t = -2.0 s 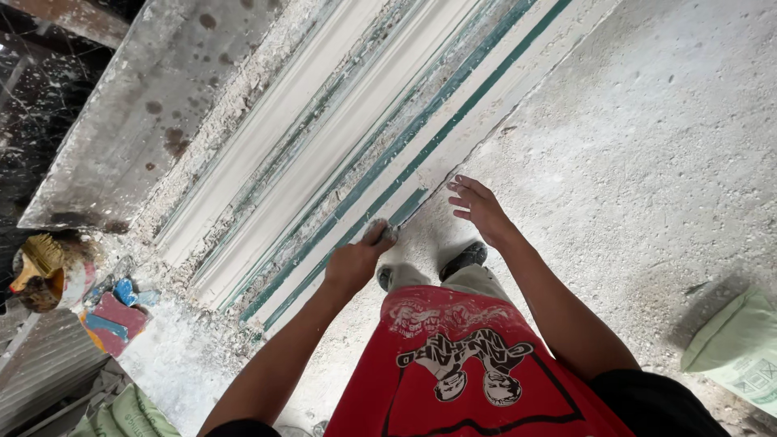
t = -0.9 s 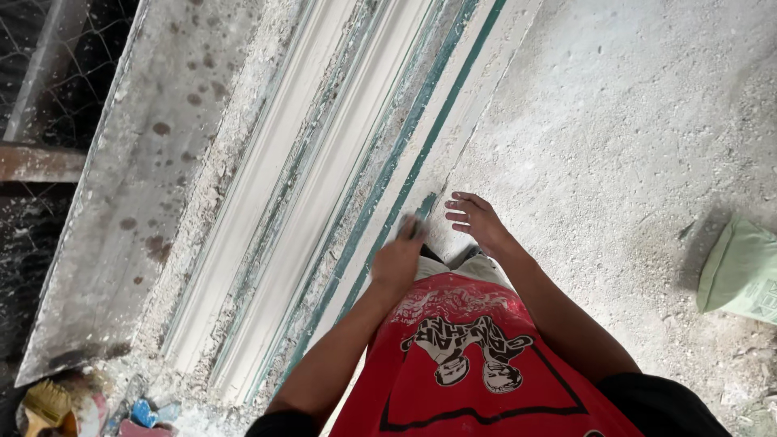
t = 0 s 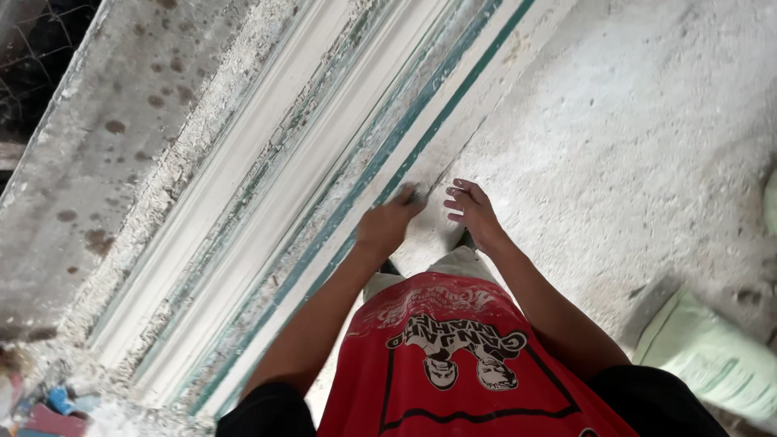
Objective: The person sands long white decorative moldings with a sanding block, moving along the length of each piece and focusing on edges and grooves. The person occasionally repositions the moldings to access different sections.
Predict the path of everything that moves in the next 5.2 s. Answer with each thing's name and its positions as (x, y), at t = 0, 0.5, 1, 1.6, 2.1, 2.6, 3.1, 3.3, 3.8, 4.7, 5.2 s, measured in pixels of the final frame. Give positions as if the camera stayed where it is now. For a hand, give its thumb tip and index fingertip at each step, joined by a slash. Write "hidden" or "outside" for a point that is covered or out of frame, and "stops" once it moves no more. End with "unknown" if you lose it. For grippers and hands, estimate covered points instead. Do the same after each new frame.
purple-handled metal scraper: (414, 195) (410, 200) (389, 240) (441, 160) (456, 148) (432, 179) (406, 206) (462, 132) (471, 107) (472, 116) (492, 97)
left hand: (397, 220)/(423, 206) (398, 223)/(418, 207) (379, 259)/(406, 235) (431, 184)/(446, 174) (451, 170)/(460, 163) (423, 200)/(445, 185) (395, 224)/(421, 206) (456, 156)/(482, 129) (464, 132)/(486, 113) (468, 134)/(489, 118) (480, 117)/(504, 100)
right hand: (459, 193)/(455, 182) (465, 151)/(461, 142) (465, 151)/(463, 140) (478, 140)/(466, 141) (487, 148)/(465, 153) (499, 160)/(497, 165) (521, 104)/(514, 114) (515, 89)/(503, 91) (525, 68)/(513, 74) (575, 78)/(571, 79) (574, 73)/(561, 84)

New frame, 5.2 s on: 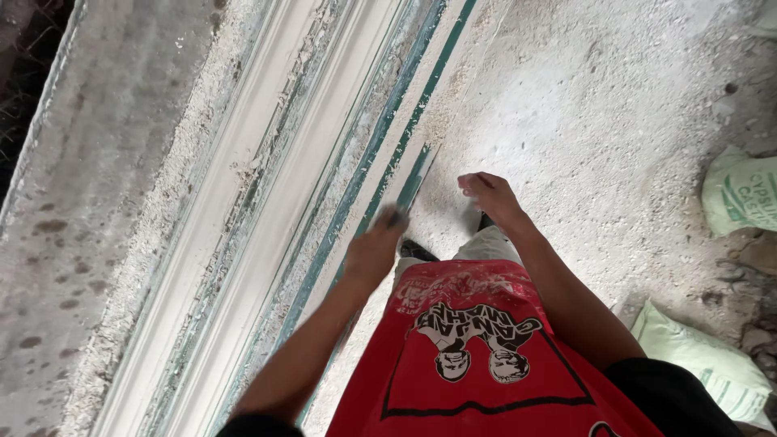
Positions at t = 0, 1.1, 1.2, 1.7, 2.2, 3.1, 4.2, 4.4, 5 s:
purple-handled metal scraper: (395, 218) (420, 133) (422, 138) (451, 83) (426, 161) (478, 19) (436, 124) (489, 17) (464, 88)
left hand: (386, 240)/(406, 218) (415, 162)/(438, 136) (415, 166)/(436, 141) (448, 109)/(463, 94) (422, 186)/(440, 157) (480, 41)/(485, 35) (431, 134)/(456, 112) (485, 41)/(504, 19) (458, 111)/(476, 87)
right hand: (468, 177)/(462, 181) (474, 65)/(463, 73) (474, 66)/(464, 71) (478, 53)/(465, 64) (491, 45)/(472, 61) (517, 16)/(497, 35) outside/(495, 12) outside/(493, 16) (521, 14)/(507, 34)

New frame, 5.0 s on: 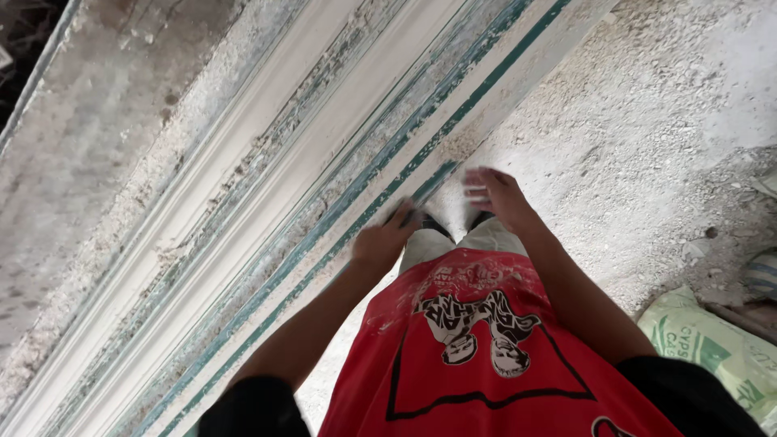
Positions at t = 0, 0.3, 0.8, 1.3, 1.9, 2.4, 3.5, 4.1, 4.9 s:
purple-handled metal scraper: (408, 215) (394, 222) (447, 165) (483, 123) (484, 119) (472, 158) (515, 129) (491, 127) (505, 125)
left hand: (395, 235)/(420, 217) (382, 242)/(409, 226) (435, 187)/(459, 175) (459, 148)/(484, 137) (459, 141)/(493, 133) (453, 177)/(484, 155) (513, 144)/(512, 120) (479, 152)/(504, 133) (512, 130)/(505, 129)
right hand: (480, 166)/(468, 172) (476, 152)/(465, 152) (523, 144)/(495, 145) (519, 126)/(492, 128) (550, 64)/(529, 73) (540, 67)/(531, 80) (577, 86)/(567, 97) (546, 108)/(535, 120) (580, 39)/(562, 54)

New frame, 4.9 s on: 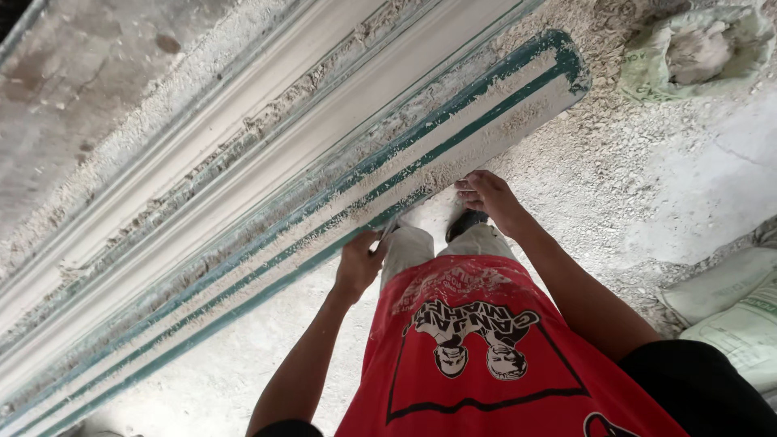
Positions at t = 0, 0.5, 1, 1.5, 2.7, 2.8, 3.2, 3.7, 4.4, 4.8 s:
purple-handled metal scraper: (386, 234) (413, 223) (464, 194) (397, 208) (426, 186) (445, 176) (469, 159) (476, 161) (529, 125) (513, 133)
left hand: (389, 241)/(387, 237) (422, 220)/(421, 217) (467, 189)/(464, 189) (384, 234)/(408, 214) (426, 200)/(438, 184) (436, 189)/(462, 180) (443, 178)/(480, 165) (461, 181)/(484, 161) (507, 142)/(541, 131) (481, 143)/(526, 138)
right hand: (472, 174)/(462, 176) (488, 174)/(476, 167) (506, 175)/(495, 165) (494, 178)/(483, 169) (526, 160)/(507, 153) (525, 165)/(506, 157) (527, 158)/(512, 151) (526, 159)/(517, 154) (587, 110)/(551, 109) (596, 98)/(548, 100)

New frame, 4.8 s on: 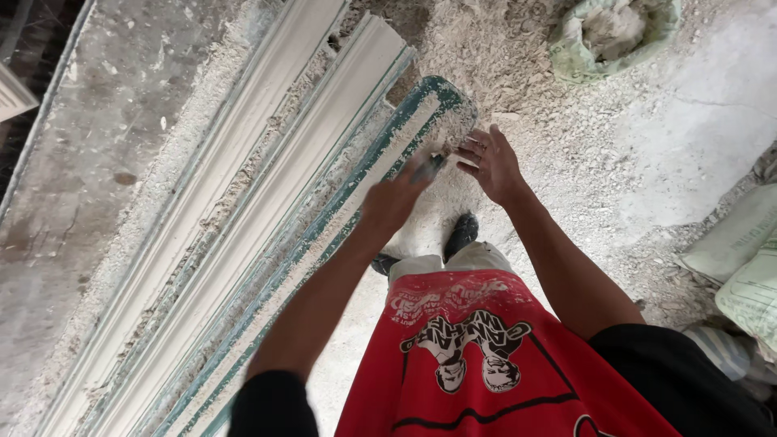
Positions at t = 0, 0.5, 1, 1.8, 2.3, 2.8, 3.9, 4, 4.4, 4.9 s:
purple-handled metal scraper: (430, 166) (449, 144) (405, 234) (464, 168) (503, 137) (363, 334) outside outside outside outside
left hand: (404, 183)/(442, 168) (434, 163)/(460, 145) (412, 235)/(406, 230) (462, 175)/(460, 170) (505, 146)/(499, 140) (368, 333)/(358, 322) outside outside outside outside
right hand: (492, 115)/(460, 124) (503, 122)/(456, 130) (487, 172)/(484, 182) (495, 183)/(497, 194) (504, 182)/(501, 186) (432, 247)/(442, 241) outside outside outside outside

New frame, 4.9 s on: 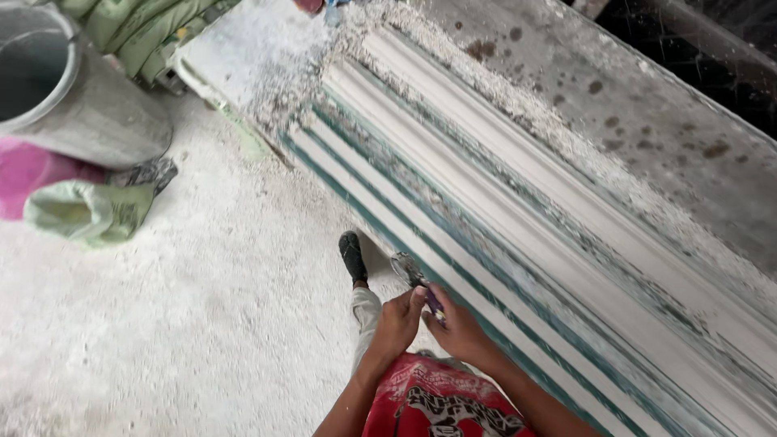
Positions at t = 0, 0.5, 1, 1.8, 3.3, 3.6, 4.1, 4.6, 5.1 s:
purple-handled metal scraper: (420, 284) (407, 143) (389, 139) (381, 124) (393, 126) (393, 120) (413, 149) (414, 171) (434, 176)
left hand: (420, 289)/(421, 301) (379, 140)/(384, 121) (371, 143)/(374, 135) (365, 145)/(375, 123) (384, 134)/(387, 140) (375, 114)/(390, 115) (404, 151)/(417, 154) (380, 147)/(410, 169) (412, 164)/(434, 172)
right hand: (424, 315)/(430, 280) (406, 160)/(414, 146) (391, 149)/(392, 143) (381, 131)/(384, 126) (389, 160)/(397, 149) (518, 301)/(547, 311) (518, 310)/(547, 310) stops

